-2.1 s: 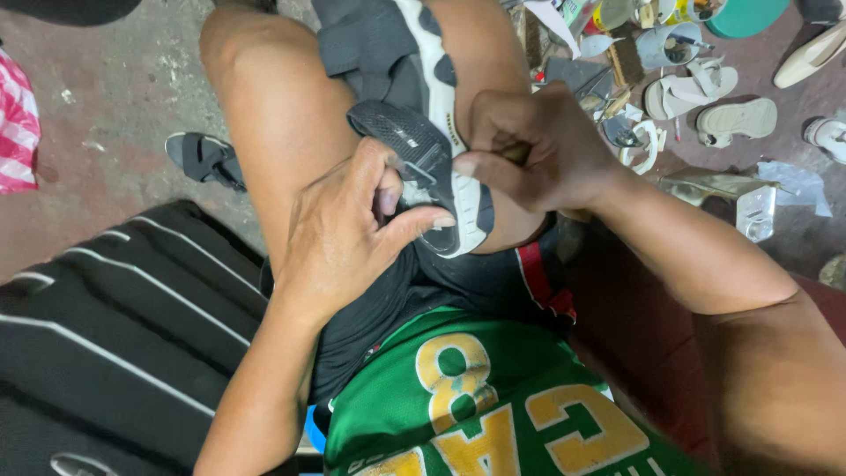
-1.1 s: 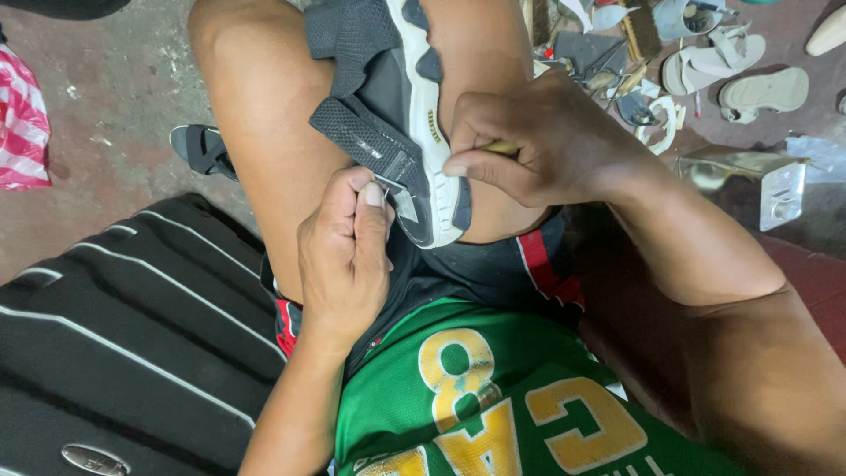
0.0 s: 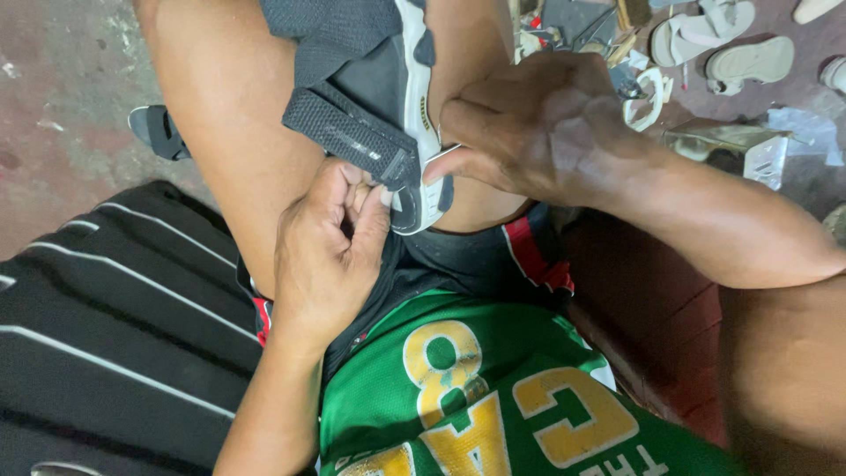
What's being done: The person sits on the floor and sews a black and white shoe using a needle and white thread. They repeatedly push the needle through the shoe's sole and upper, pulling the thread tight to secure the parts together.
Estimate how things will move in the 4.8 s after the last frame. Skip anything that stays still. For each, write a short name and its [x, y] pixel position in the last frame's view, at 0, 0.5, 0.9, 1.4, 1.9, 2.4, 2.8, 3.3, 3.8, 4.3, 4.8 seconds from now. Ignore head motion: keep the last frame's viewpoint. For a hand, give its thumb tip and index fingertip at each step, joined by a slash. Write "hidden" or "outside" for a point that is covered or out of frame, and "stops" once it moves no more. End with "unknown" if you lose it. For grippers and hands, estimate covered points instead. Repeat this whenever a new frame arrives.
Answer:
black and white sandal: [374, 79] [374, 78] [368, 89] [382, 80] [393, 67] [405, 70] [400, 71] [391, 67] [395, 63] [383, 84] [382, 79]
wooden-handled stitching awl: [457, 145] [482, 133] [530, 158] [500, 174] [514, 161] [521, 161] [481, 198] [478, 195] [476, 192] [473, 190] [478, 165]
white thread: [443, 153] [455, 126] [456, 165] [461, 144] [468, 141] [487, 177] [444, 200] [473, 167] [502, 133] [504, 131] [364, 221]
left hand: [385, 193]/[369, 201] [429, 206]/[355, 170] [438, 210]/[354, 190] [423, 195]/[422, 188] [457, 186]/[458, 163] [434, 196]/[440, 151] [477, 215]/[463, 93] [480, 213]/[441, 98] [462, 204]/[420, 112] [388, 212]/[363, 187] [340, 233]/[339, 234]
right hand: [434, 183]/[477, 134] [452, 174]/[524, 128] [492, 184]/[568, 151] [455, 230]/[472, 167] [481, 202]/[508, 166] [496, 190]/[509, 167] [464, 213]/[475, 190] unknown

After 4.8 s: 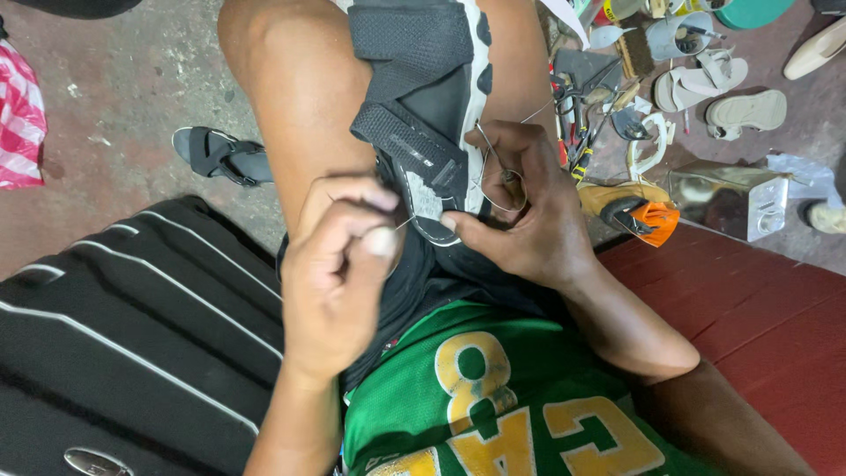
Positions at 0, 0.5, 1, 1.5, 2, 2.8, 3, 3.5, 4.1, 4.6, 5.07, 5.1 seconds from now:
black and white sandal: [426, 95] [429, 88] [432, 96] [439, 94] [435, 103] [449, 112] [455, 115] [437, 108] [449, 107] [445, 109] [445, 100] [445, 99]
wooden-handled stitching awl: [509, 177] [506, 181] [504, 191] [486, 156] [528, 183] [531, 177] [534, 165] [566, 140] hidden hidden hidden hidden
white thread: [406, 222] [360, 205] [360, 203] [466, 178] [468, 194] [290, 203] [386, 228] [474, 185] [473, 171] stops
left hand: [384, 232]/[383, 232] [353, 218]/[308, 255] [343, 208]/[324, 185] [416, 198]/[400, 212] [420, 228]/[404, 211] [429, 225]/[416, 224] [407, 222]/[396, 214] [456, 211]/[435, 181] [456, 215]/[448, 183] [454, 215]/[445, 185] [463, 213]/[449, 179] [463, 213]/[450, 178]
right hand: [448, 219]/[477, 134] [442, 214]/[478, 132] [455, 228]/[490, 128] [447, 236]/[494, 123] [493, 208]/[515, 175] [494, 165]/[510, 183] [501, 160]/[514, 176] [574, 161]/[560, 155] [529, 213]/[507, 190] [530, 218]/[504, 193] [519, 229]/[501, 195] [518, 226]/[500, 194]

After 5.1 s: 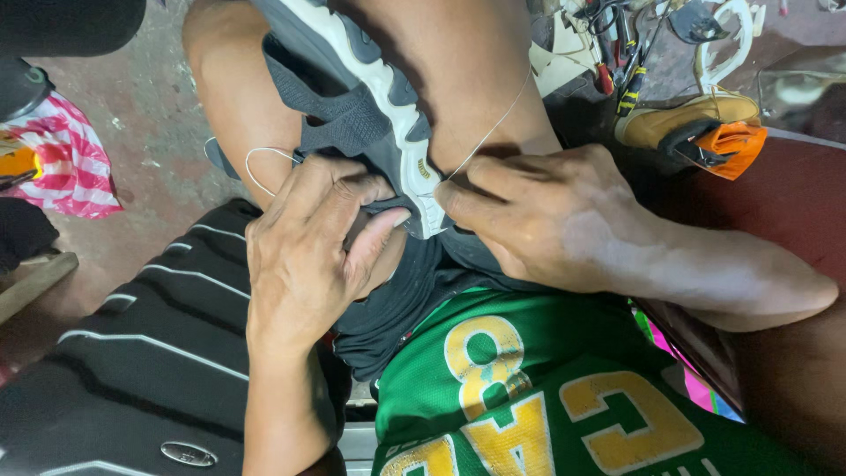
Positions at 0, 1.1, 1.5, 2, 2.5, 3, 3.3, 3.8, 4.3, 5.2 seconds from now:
black and white sandal: [357, 104] [367, 135] [364, 136] [361, 151] [358, 151] [353, 153] [348, 161] [352, 145] [416, 111] [365, 138]
white thread: [478, 145] [478, 145] [478, 145] [478, 145] [478, 145] [478, 145] [478, 145] [410, 146] [438, 133] [444, 177]
left hand: [407, 220]/[379, 189] [416, 257]/[365, 192] [410, 249]/[359, 174] [398, 258]/[348, 192] [389, 263]/[342, 203] [382, 264]/[333, 204] [381, 265]/[328, 206] [366, 240]/[325, 204] [338, 240]/[238, 173] [369, 235]/[376, 223]
right hand: [477, 220]/[444, 192] [477, 166]/[491, 162] [461, 168]/[491, 165] [445, 179]/[483, 177] [434, 179]/[474, 176] [421, 191]/[468, 186] [409, 196]/[461, 192] [431, 178]/[463, 177] [487, 149]/[534, 134] [453, 208]/[459, 192]

